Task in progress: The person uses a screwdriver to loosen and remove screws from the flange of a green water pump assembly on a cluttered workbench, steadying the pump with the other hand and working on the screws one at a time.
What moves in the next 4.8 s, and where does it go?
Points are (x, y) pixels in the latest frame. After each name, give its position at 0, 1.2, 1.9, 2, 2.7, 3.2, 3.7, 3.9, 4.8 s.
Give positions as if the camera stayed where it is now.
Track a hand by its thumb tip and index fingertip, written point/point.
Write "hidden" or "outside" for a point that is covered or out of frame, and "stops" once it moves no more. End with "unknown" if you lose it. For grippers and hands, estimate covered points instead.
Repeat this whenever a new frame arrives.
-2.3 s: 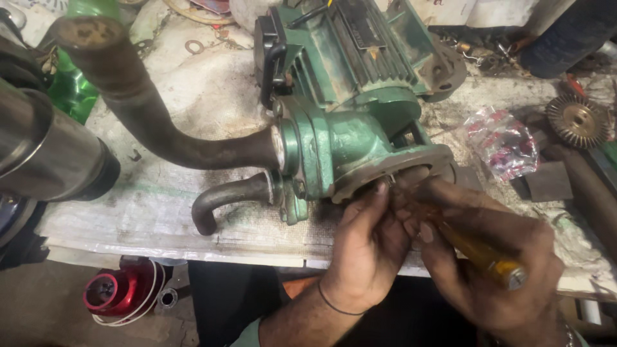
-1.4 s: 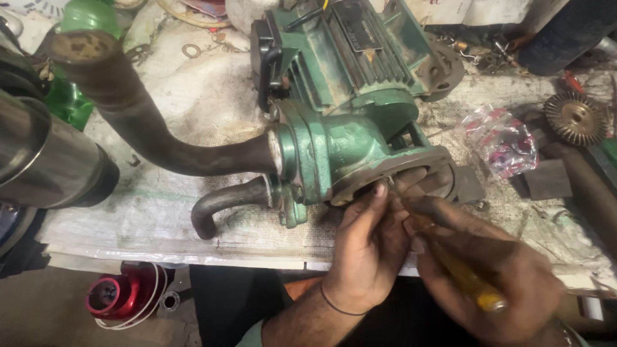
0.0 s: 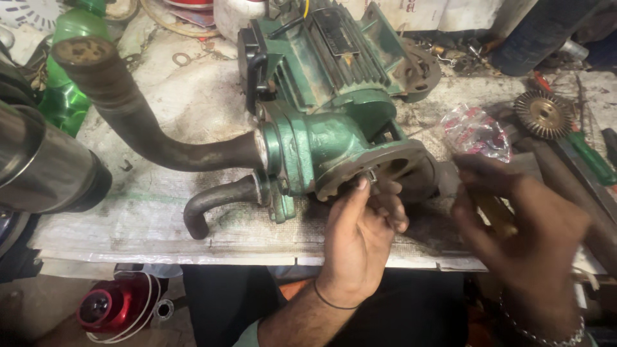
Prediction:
amber-handled tester screwdriver: (487, 200) (526, 213) (493, 208) (508, 200) (495, 220) (452, 203) (446, 186) (450, 180) (429, 197)
left hand: (359, 181)/(391, 186) (359, 179)/(392, 188) (359, 179)/(386, 184) (358, 179)/(382, 181) (360, 179)/(389, 175) (359, 177)/(391, 180) (359, 177)/(396, 172) (360, 177)/(390, 171) (363, 181)/(388, 177)
right hand: (459, 200)/(476, 185) (508, 199)/(546, 198) (489, 192)/(505, 205) (506, 186)/(516, 197) (451, 210)/(481, 194) (416, 206)/(423, 177) (413, 195)/(421, 165) (418, 191)/(422, 166) (416, 193)/(406, 170)

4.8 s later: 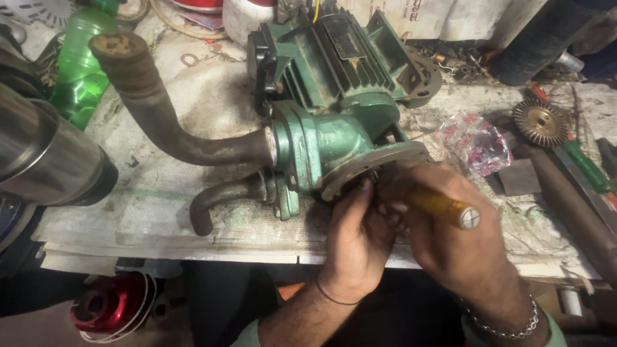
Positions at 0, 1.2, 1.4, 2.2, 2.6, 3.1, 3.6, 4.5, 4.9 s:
amber-handled tester screwdriver: (429, 200) (432, 211) (437, 207) (455, 203) (439, 217) (438, 221) (428, 221) (412, 226) (419, 218)
right hand: (417, 196)/(408, 173) (412, 195)/(414, 184) (414, 192)/(420, 180) (409, 195)/(433, 194) (398, 196)/(421, 192) (399, 207)/(417, 191) (394, 207)/(412, 195) (391, 217)/(398, 197) (391, 216)/(397, 195)

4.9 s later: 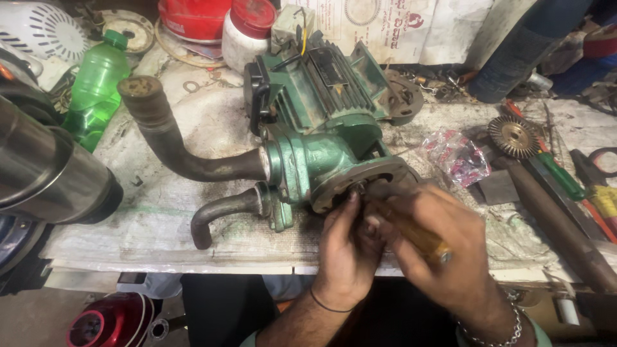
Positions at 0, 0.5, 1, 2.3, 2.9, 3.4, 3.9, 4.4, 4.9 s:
amber-handled tester screwdriver: (407, 227) (409, 227) (411, 224) (428, 211) (405, 236) (421, 221) (417, 233) (400, 241) (405, 241)
left hand: (350, 199)/(373, 189) (353, 197)/(376, 185) (355, 193)/(371, 197) (353, 193)/(371, 212) (351, 193)/(379, 187) (352, 190)/(373, 197) (354, 194)/(384, 188) (353, 196)/(377, 188) (352, 194)/(378, 188)
right hand: (381, 226)/(385, 206) (383, 227)/(388, 202) (386, 224)/(392, 204) (392, 212)/(407, 207) (374, 220)/(397, 216) (387, 212)/(401, 208) (387, 220)/(394, 199) (374, 224)/(383, 202) (373, 221)/(395, 213)

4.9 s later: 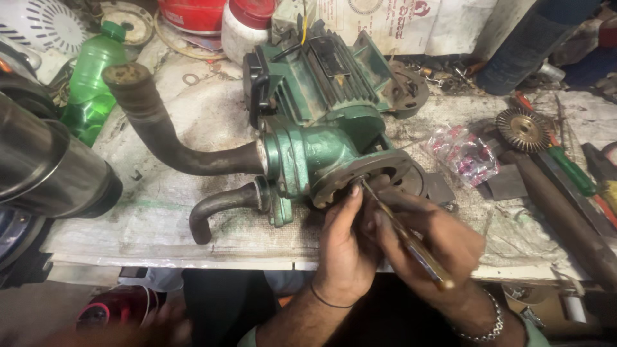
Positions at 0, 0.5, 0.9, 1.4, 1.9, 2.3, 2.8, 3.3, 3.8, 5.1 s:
amber-handled tester screwdriver: (408, 237) (445, 228) (442, 232) (447, 239) (437, 245) (451, 233) (447, 233) (444, 235) (445, 232) (415, 223)
left hand: (354, 189)/(381, 183) (353, 189)/(386, 184) (351, 188)/(385, 183) (350, 189)/(385, 185) (350, 188)/(384, 184) (349, 188)/(383, 185) (350, 189)/(383, 187) (348, 189)/(383, 184) (348, 191)/(383, 186) (344, 193)/(363, 191)
right hand: (376, 216)/(398, 209) (418, 197)/(445, 195) (423, 203)/(444, 208) (415, 202)/(453, 215) (400, 217)/(438, 219) (417, 200)/(461, 213) (414, 205)/(452, 212) (410, 206)/(445, 209) (408, 203)/(441, 203) (385, 218)/(388, 198)

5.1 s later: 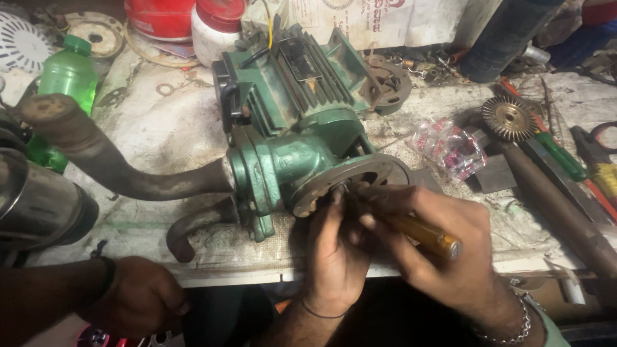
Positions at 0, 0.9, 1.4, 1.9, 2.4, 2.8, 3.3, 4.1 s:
amber-handled tester screwdriver: (405, 224) (414, 224) (411, 222) (411, 227) (385, 247) (376, 252) (399, 238) (406, 230)
left hand: (332, 196)/(352, 192) (338, 197)/(358, 190) (337, 195)/(359, 188) (338, 196)/(366, 189) (335, 196)/(362, 186) (334, 199)/(359, 189) (335, 197)/(358, 185) (337, 196)/(364, 187)
right hand: (374, 220)/(376, 200) (380, 224)/(384, 199) (379, 222)/(388, 202) (379, 221)/(385, 194) (355, 231)/(373, 217) (358, 239)/(372, 224) (372, 230)/(376, 200) (379, 225)/(380, 197)

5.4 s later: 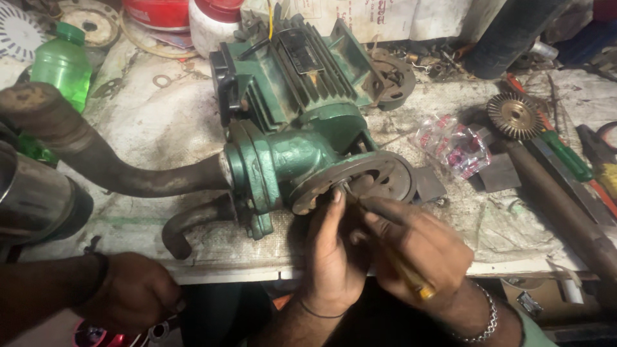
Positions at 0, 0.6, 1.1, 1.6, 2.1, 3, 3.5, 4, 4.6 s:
amber-handled tester screwdriver: (390, 247) (402, 238) (388, 246) (393, 243) (402, 232) (390, 244) (392, 239) (398, 233) (394, 238)
right hand: (365, 227)/(373, 212) (381, 232)/(378, 203) (369, 232)/(372, 211) (372, 229)/(374, 211) (373, 226)/(378, 211) (371, 230)/(373, 213) (372, 223)/(375, 210) (370, 224)/(378, 210) (364, 228)/(375, 213)

